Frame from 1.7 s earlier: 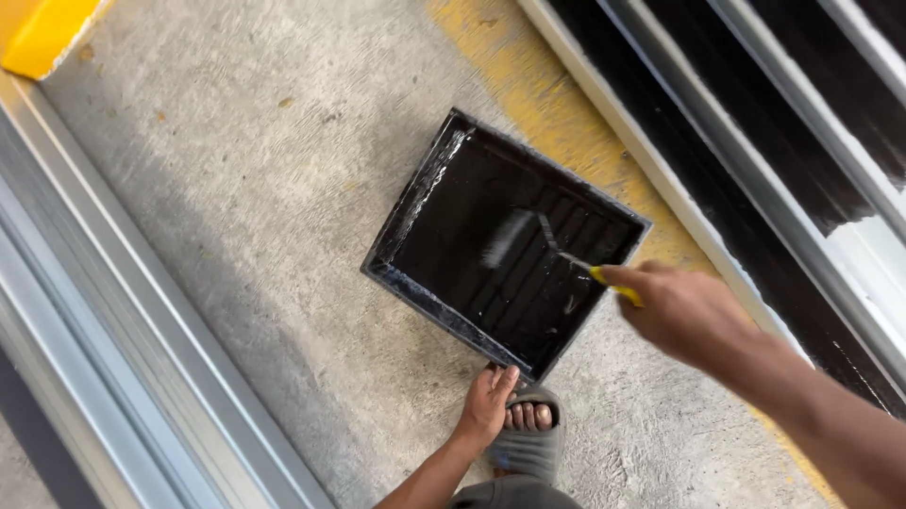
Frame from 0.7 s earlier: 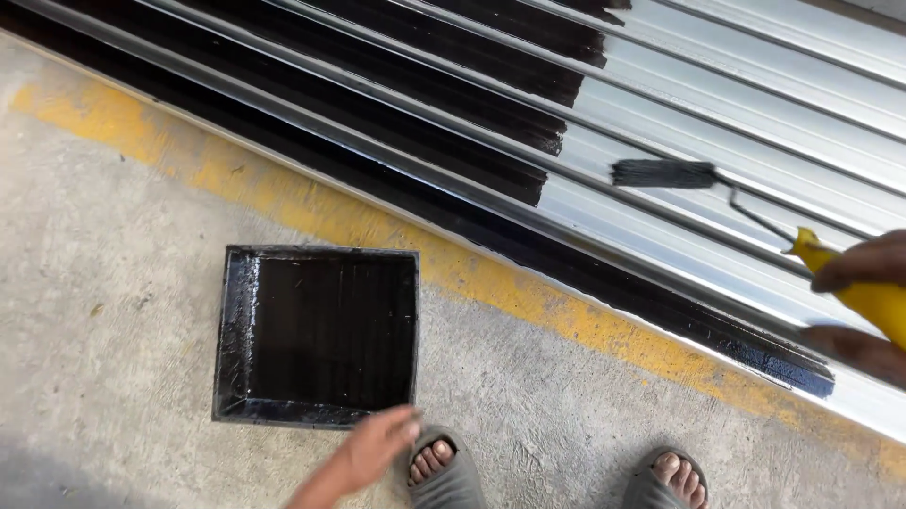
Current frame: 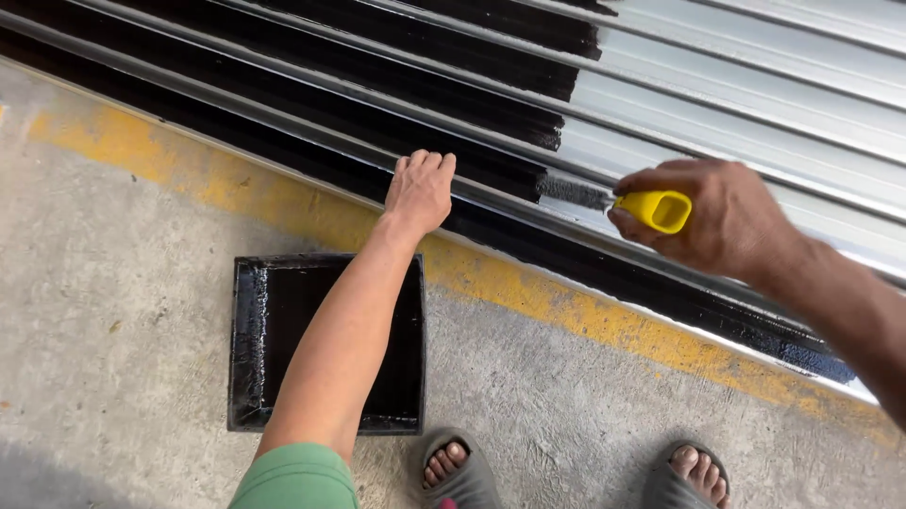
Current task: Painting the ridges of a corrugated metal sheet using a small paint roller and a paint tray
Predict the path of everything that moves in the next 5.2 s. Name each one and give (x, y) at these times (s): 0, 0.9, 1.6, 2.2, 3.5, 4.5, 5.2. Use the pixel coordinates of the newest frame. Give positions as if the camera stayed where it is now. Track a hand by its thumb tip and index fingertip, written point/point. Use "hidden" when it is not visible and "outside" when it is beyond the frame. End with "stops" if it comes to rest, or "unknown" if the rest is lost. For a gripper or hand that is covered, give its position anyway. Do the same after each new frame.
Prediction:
small paint roller with yellow handle: (623, 204) (582, 209) (630, 231) (668, 250) (671, 272) (739, 287) (742, 292)
left hand: (438, 179)/(453, 154) (453, 191)/(461, 181) (453, 202)/(458, 184) (446, 194)/(457, 190) (447, 199)/(458, 182) stops
right hand: (614, 221)/(617, 189) (580, 235)/(578, 208) (630, 253)/(628, 229) (664, 274)/(664, 251) (665, 313)/(656, 283) (738, 334)/(733, 303) (746, 347)/(731, 320)

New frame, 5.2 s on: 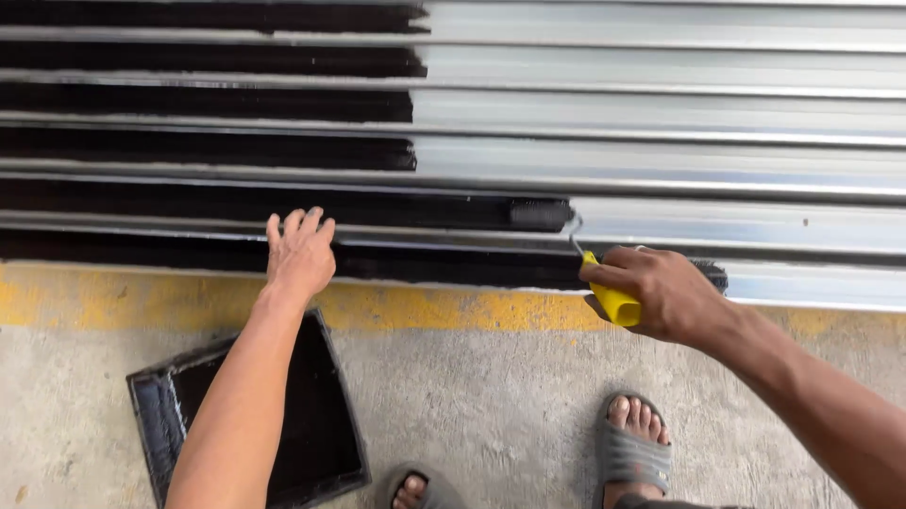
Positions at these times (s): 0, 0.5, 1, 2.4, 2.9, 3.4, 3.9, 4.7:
small paint roller with yellow handle: (583, 254) (638, 252) (677, 225) (759, 247) (751, 243) (774, 235) (811, 247) (767, 291)
right hand: (601, 301)/(583, 281) (655, 288)/(639, 257) (700, 276)/(682, 239) (782, 285)/(763, 251) (770, 286)/(755, 256) (809, 267)/(786, 233) (838, 281)/(817, 248) (785, 340)/(783, 292)

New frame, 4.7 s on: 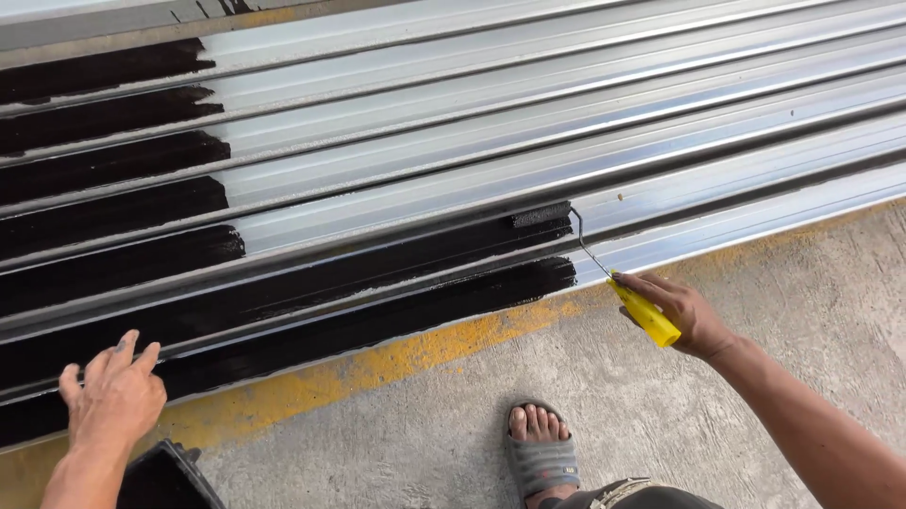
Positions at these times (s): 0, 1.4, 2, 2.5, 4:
small paint roller with yellow handle: (606, 273) (610, 271) (610, 271) (612, 273) (522, 302)
right hand: (633, 312)/(615, 272) (623, 196)/(624, 193) (758, 377)/(739, 345) (623, 306)/(623, 291) (527, 344)/(534, 311)

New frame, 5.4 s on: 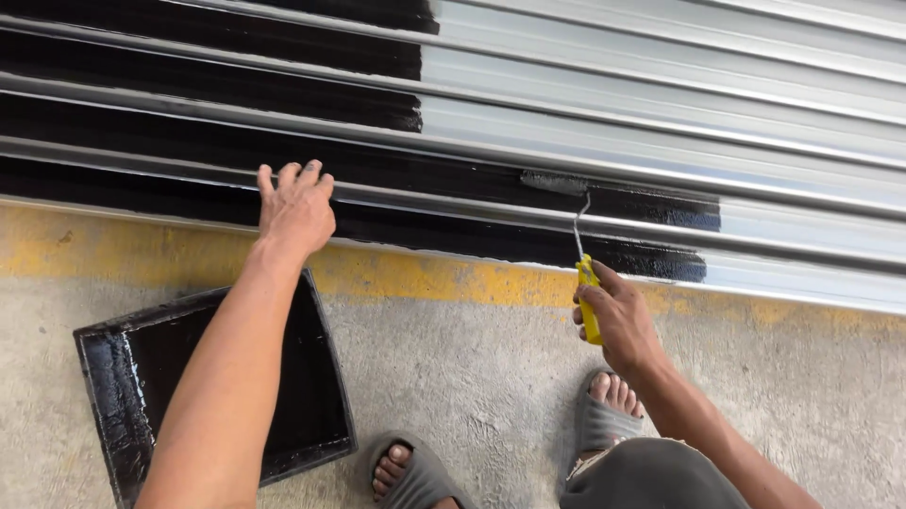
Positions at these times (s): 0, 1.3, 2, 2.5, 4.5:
small paint roller with yellow handle: (582, 254) (501, 257) (496, 233) (450, 229) (415, 150)
left hand: (319, 202)/(328, 175) (329, 185)/(331, 192) (323, 186)/(328, 194) (324, 191)/(328, 202) (271, 188)/(282, 179)
right hand: (584, 285)/(592, 261) (499, 287)/(494, 277) (491, 263)/(484, 256) (442, 252)/(436, 253) (398, 151)/(407, 142)

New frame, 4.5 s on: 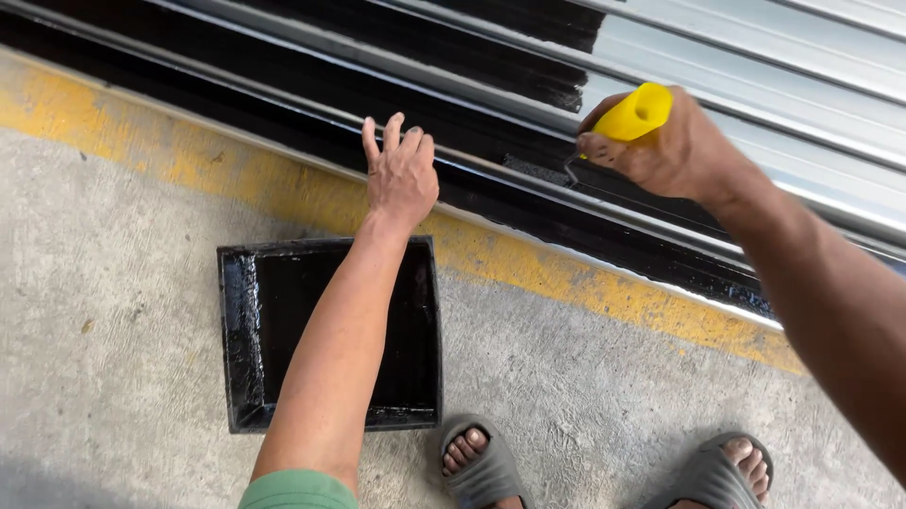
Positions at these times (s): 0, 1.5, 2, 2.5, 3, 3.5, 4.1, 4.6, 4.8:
small paint roller with yellow handle: (587, 148) (624, 154) (618, 166) (675, 168) (735, 178) (804, 183) (835, 200) (862, 237) outside
left hand: (414, 159)/(424, 151) (414, 167)/(425, 136) (409, 163)/(423, 137) (409, 166)/(423, 138) (408, 169)/(424, 139) stops
right hand: (581, 150)/(589, 140) (640, 161)/(610, 142) (631, 184)/(615, 156) (706, 183)/(667, 159) (785, 179)/(743, 164) (825, 194)/(802, 170) (846, 220)/(828, 195) (882, 255)/(859, 232) outside

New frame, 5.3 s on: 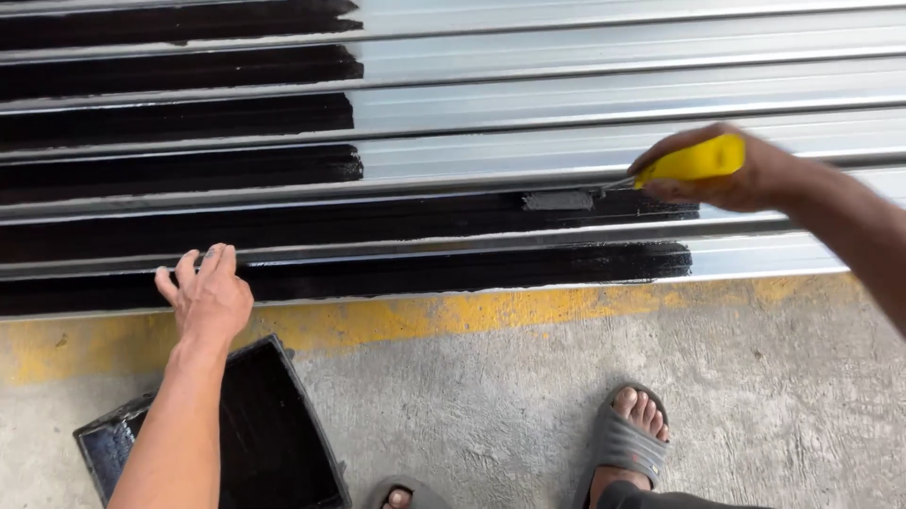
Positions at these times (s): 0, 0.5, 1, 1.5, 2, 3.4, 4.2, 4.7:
small paint roller with yellow handle: (633, 182) (690, 208) (749, 183) (773, 179) (727, 190) (245, 449) (295, 447) (192, 479)
left hand: (230, 282)/(232, 253) (230, 280)/(230, 256) (227, 280)/(233, 256) (226, 281)/(228, 257) (230, 278)/(228, 255) outside outside outside
right hand: (661, 197)/(638, 178) (717, 212)/(692, 195) (789, 188)/(756, 174) (818, 194)/(786, 170) (753, 201)/(730, 182) (304, 472)/(271, 467) (342, 454)/(313, 469) (251, 473)/(206, 493)

